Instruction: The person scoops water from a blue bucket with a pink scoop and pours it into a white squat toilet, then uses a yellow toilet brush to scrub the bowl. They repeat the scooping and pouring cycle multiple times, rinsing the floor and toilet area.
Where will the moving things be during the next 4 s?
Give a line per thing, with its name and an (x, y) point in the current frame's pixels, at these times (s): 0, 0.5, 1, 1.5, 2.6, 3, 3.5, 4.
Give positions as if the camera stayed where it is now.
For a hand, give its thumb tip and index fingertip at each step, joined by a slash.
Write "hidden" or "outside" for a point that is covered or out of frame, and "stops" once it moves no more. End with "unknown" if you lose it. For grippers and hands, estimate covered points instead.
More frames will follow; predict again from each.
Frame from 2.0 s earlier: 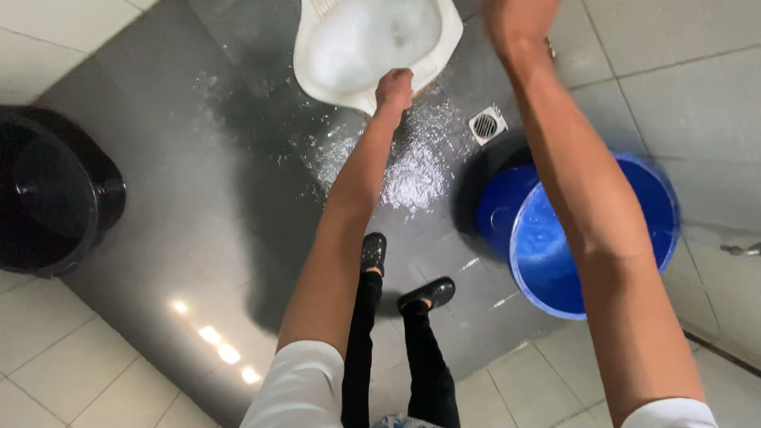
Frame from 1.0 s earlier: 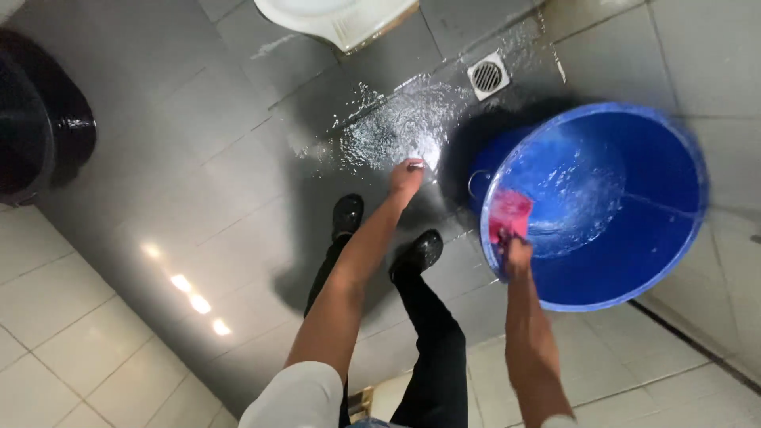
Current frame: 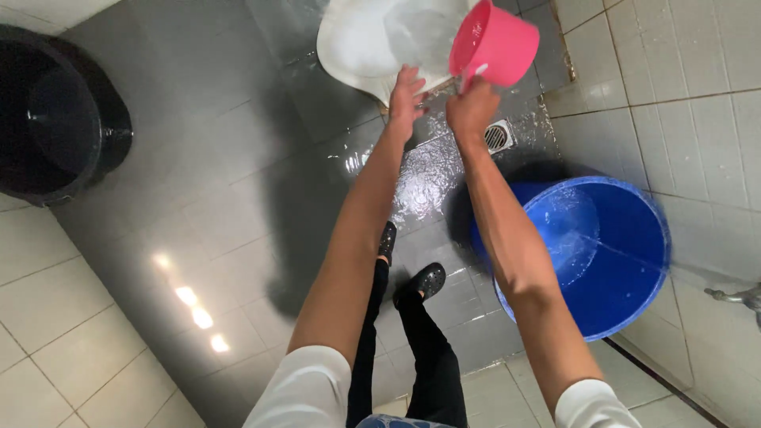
pink plastic water scoop: (495, 45) (582, 132) (560, 327) (536, 308) (493, 61) outside (531, 9) (622, 237)
left hand: (405, 68)/(416, 69) (484, 129)/(494, 129) (531, 311)/(534, 289) (512, 297)/(516, 277) (432, 67)/(431, 56) (403, 39)/(396, 28) (433, 74)/(429, 61) (547, 219)/(552, 201)
right hand: (462, 94)/(468, 87) (516, 188)/(544, 167) (529, 343)/(538, 336) (521, 322)/(515, 323) (477, 125)/(476, 110) (476, 30)/(478, 24) (523, 48)/outside (562, 270)/(594, 260)

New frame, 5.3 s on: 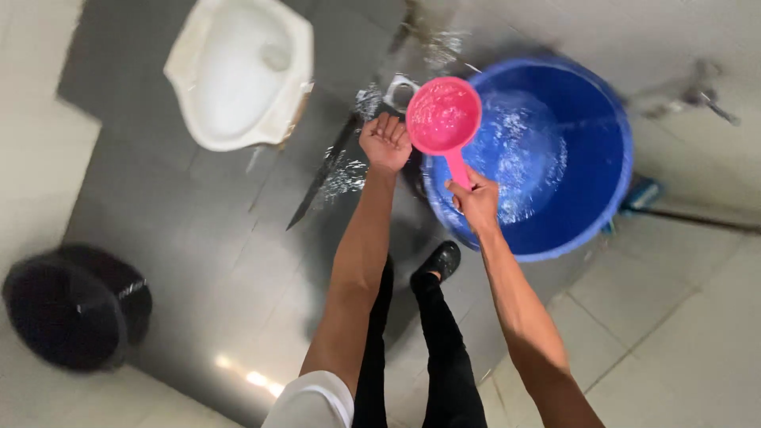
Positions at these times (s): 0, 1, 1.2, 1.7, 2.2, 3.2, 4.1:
pink plastic water scoop: (444, 117) outside outside (506, 65) (514, 166) (285, 28) outside
left hand: (377, 118)/(379, 132) (239, 68)/(214, 48) (251, 61)/(225, 39) (410, 95)/(412, 110) (424, 129)/(454, 125) (236, 94)/(202, 92) (208, 43)/(194, 12)
right hand: (446, 184)/(451, 164) (286, 24)/outside (300, 16)/outside (488, 145)/(497, 115) (497, 178)/(504, 181) (316, 81)/(308, 59) outside

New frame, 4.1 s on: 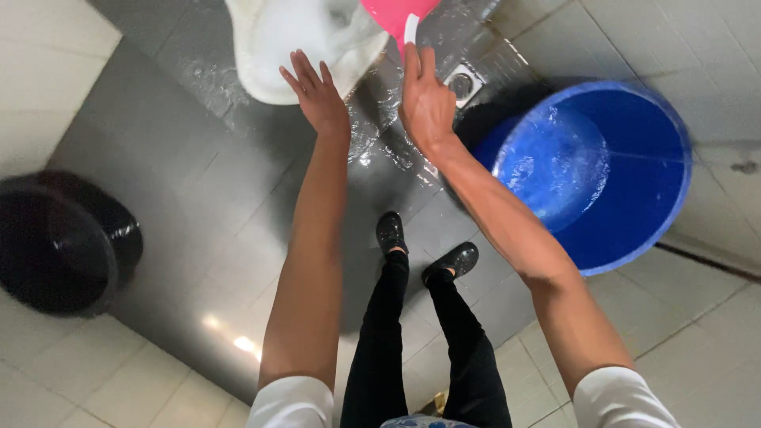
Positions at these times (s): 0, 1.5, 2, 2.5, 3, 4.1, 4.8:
pink plastic water scoop: (401, 12) (578, 251) (494, 139) (433, 25) (626, 95) (576, 196) (397, 330)
left hand: (326, 95)/(322, 58) (576, 249)/(575, 223) (386, 159)/(384, 145) (304, 113)/(312, 104) (444, 141)/(441, 131) (484, 192)/(486, 183) (365, 306)/(370, 300)
right hand: (418, 90)/(415, 45) (566, 284)/(560, 283) (483, 202)/(486, 192) (417, 104)/(421, 88) (546, 177)/(577, 151) (585, 238)/(576, 237) (446, 356)/(439, 349)

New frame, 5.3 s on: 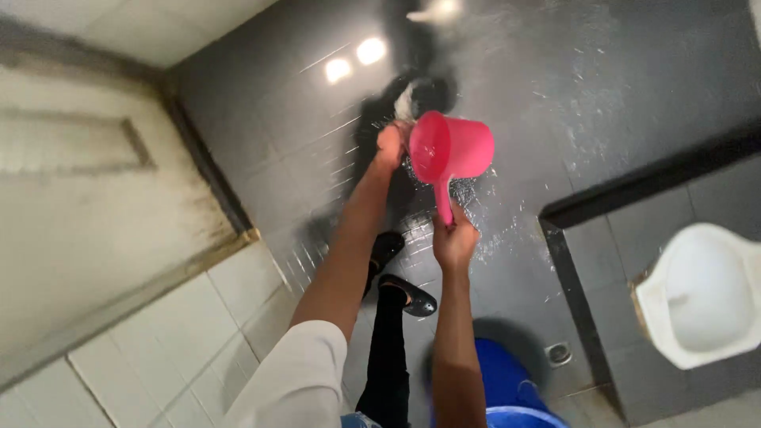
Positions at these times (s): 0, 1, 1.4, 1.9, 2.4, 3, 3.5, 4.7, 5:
pink plastic water scoop: (451, 149) (264, 156) (272, 83) (446, 18) (621, 272) (446, 426) (413, 404) (364, 219) (294, 122)
left hand: (400, 124)/(410, 123) (262, 185)/(266, 181) (264, 113)/(263, 112) (404, 27)/(414, 28) (581, 193)/(582, 192) (470, 391)/(472, 383) (420, 372)/(420, 366) (365, 171)/(368, 169) (300, 90)/(303, 91)
right hand: (437, 217)/(444, 200) (287, 195)/(282, 185) (295, 139)/(291, 119) (420, 102)/(427, 79) (527, 281)/(557, 281) (415, 398)/(424, 404) (412, 388)/(406, 382) (336, 257)/(343, 244) (274, 161)/(294, 146)

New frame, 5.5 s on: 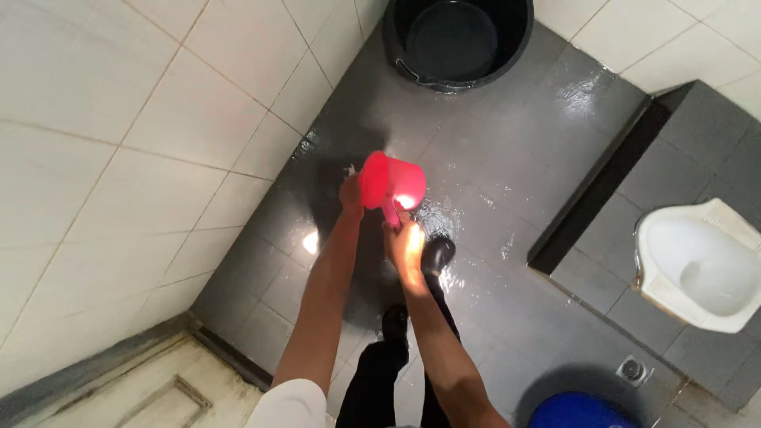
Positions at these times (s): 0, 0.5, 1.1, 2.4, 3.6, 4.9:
pink plastic water scoop: (392, 183) (379, 120) (353, 46) (650, 111) outside outside
left hand: (365, 173)/(363, 175) (347, 128)/(353, 131) (330, 58)/(331, 62) (624, 60)/(613, 85) (472, 354)/(468, 346) (472, 362)/(465, 366)
right hand: (388, 227)/(395, 206) (378, 160)/(382, 137) (355, 88)/(359, 67) (567, 117)/(595, 116) (412, 417)/outside outside

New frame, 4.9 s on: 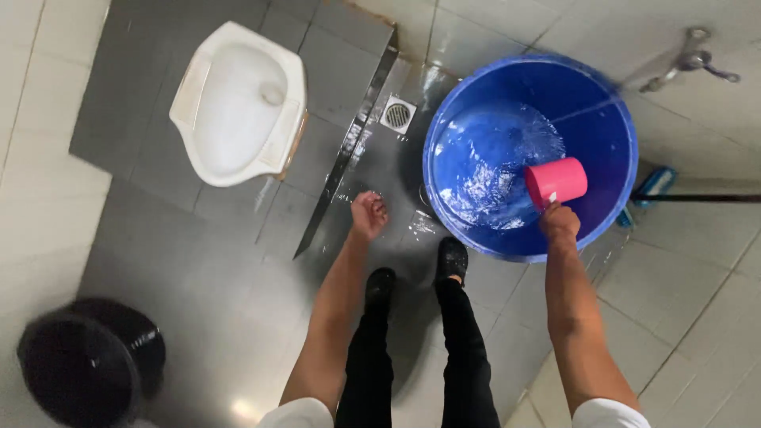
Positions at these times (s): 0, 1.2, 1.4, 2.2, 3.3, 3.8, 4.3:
pink plastic water scoop: (555, 182) (332, 189) (263, 197) (97, 288) outside outside hidden
left hand: (369, 192)/(377, 199) (299, 241)/(298, 239) (257, 231)/(258, 228) (130, 290)/(147, 279) (119, 147)/(139, 147) (49, 129)/(71, 121) unknown
right hand: (547, 197)/(550, 210) (367, 240)/(372, 234) (307, 249)/(309, 235) (149, 296)/(157, 300) (177, 27)/(184, 31) outside (39, 29)/(46, 33)

